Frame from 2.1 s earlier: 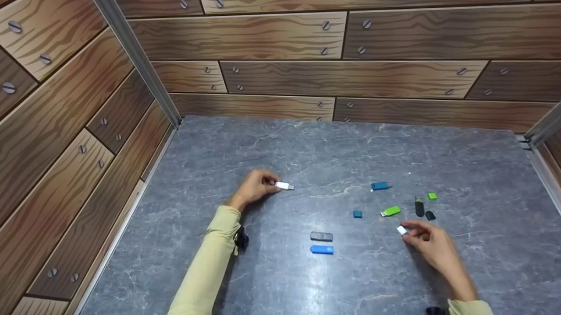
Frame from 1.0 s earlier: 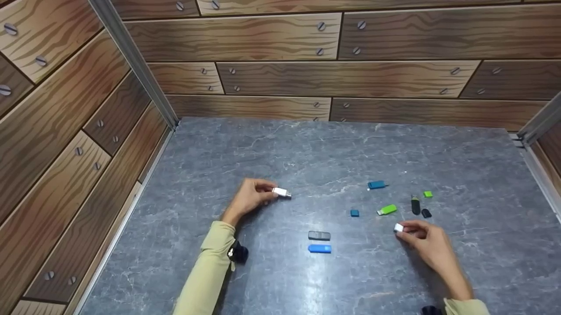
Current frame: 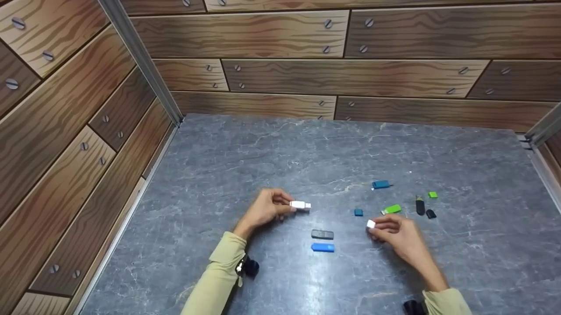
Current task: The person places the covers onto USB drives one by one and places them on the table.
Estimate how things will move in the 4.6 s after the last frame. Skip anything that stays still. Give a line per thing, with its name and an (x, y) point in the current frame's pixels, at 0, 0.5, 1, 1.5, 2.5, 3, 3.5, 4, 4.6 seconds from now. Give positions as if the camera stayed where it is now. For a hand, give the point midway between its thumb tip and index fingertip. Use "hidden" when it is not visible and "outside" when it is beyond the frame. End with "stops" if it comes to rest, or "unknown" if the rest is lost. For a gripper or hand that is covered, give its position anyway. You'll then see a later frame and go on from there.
white USB drive: (300, 205) (308, 211) (317, 216) (322, 221) stops
white USB cap: (371, 224) (353, 222) (343, 223) (339, 223) stops
left hand: (302, 210) (310, 216) (318, 221) (325, 224) (326, 225) stops
right hand: (377, 228) (360, 226) (349, 226) (346, 227) stops

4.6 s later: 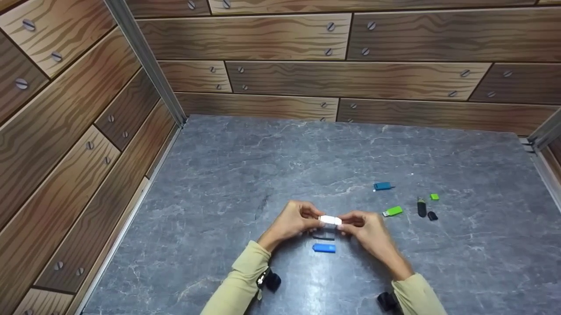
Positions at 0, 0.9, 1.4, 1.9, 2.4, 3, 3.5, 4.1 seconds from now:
left hand: (331, 224) (327, 224) (326, 225) (326, 224) (325, 218) stops
right hand: (344, 225) (340, 225) (340, 226) (341, 225) (363, 227) (370, 216) stops

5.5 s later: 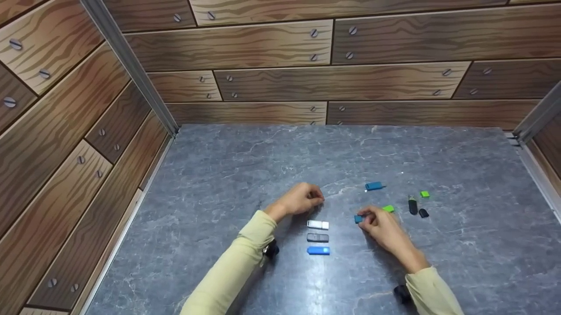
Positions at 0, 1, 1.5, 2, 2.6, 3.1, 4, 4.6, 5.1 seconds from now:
teal USB drive: (374, 186) (374, 186) (376, 186) (375, 186) (370, 187) (362, 194) (356, 208) (355, 210) (352, 211)
teal USB cap: (359, 219) (358, 217) (362, 217) (363, 219) (365, 217) (366, 215) (370, 212) (368, 213) (362, 214)
left hand: (330, 204) (368, 191) (375, 191) (375, 190) (370, 191) (362, 198) (355, 211) stops
right hand: (365, 222) (365, 220) (370, 220) (371, 221) (372, 220) (374, 218) (378, 215) (374, 216) (369, 216)

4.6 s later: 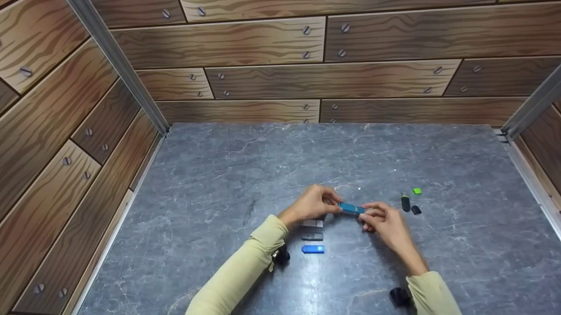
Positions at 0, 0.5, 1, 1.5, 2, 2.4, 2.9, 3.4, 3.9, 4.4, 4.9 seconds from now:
teal USB drive: (349, 208) (345, 209) (344, 210) (339, 209) (330, 208) (322, 209) (313, 207) stops
teal USB cap: (361, 211) (356, 211) (354, 211) (348, 211) (340, 209) (331, 209) (322, 208) stops
left hand: (349, 210) (345, 211) (344, 212) (339, 211) (331, 210) (323, 211) (314, 210) (313, 211) (313, 211) (315, 206) (328, 200)
right hand: (368, 213) (363, 213) (361, 214) (355, 213) (347, 211) (338, 211) (330, 212) (329, 212) (329, 212) (337, 211) (353, 211)

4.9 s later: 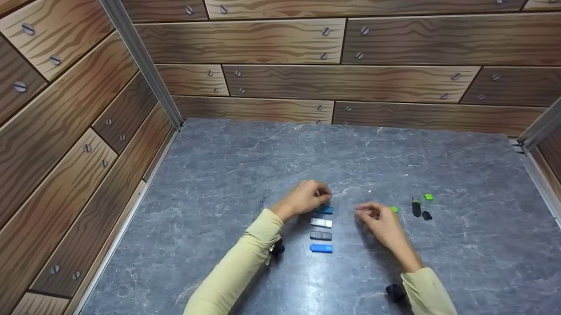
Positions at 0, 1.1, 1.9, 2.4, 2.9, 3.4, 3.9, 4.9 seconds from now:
green USB drive: (394, 209) (394, 209) (393, 211) (394, 211) (395, 210) (395, 210) (391, 206) (369, 198)
left hand: (338, 200) (378, 206) (397, 213) (397, 216) (395, 214) (395, 216) (393, 212) (376, 199)
right hand: (363, 213) (408, 221) (432, 218) (439, 209) (435, 204) stops

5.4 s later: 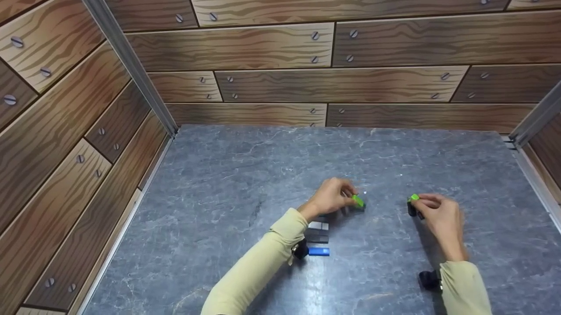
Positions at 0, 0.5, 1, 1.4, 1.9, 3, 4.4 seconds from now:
green USB drive: (359, 201) (359, 202) (361, 206) (361, 206) (362, 209) (360, 208) (321, 199)
green USB cap: (414, 198) (395, 203) (378, 208) (376, 209) (373, 211) (370, 212) (329, 201)
left hand: (363, 201) (360, 203) (361, 209) (362, 209) (363, 212) (362, 211) (324, 202)
right hand: (419, 200) (401, 206) (384, 210) (383, 212) (379, 214) (375, 214) (395, 200)

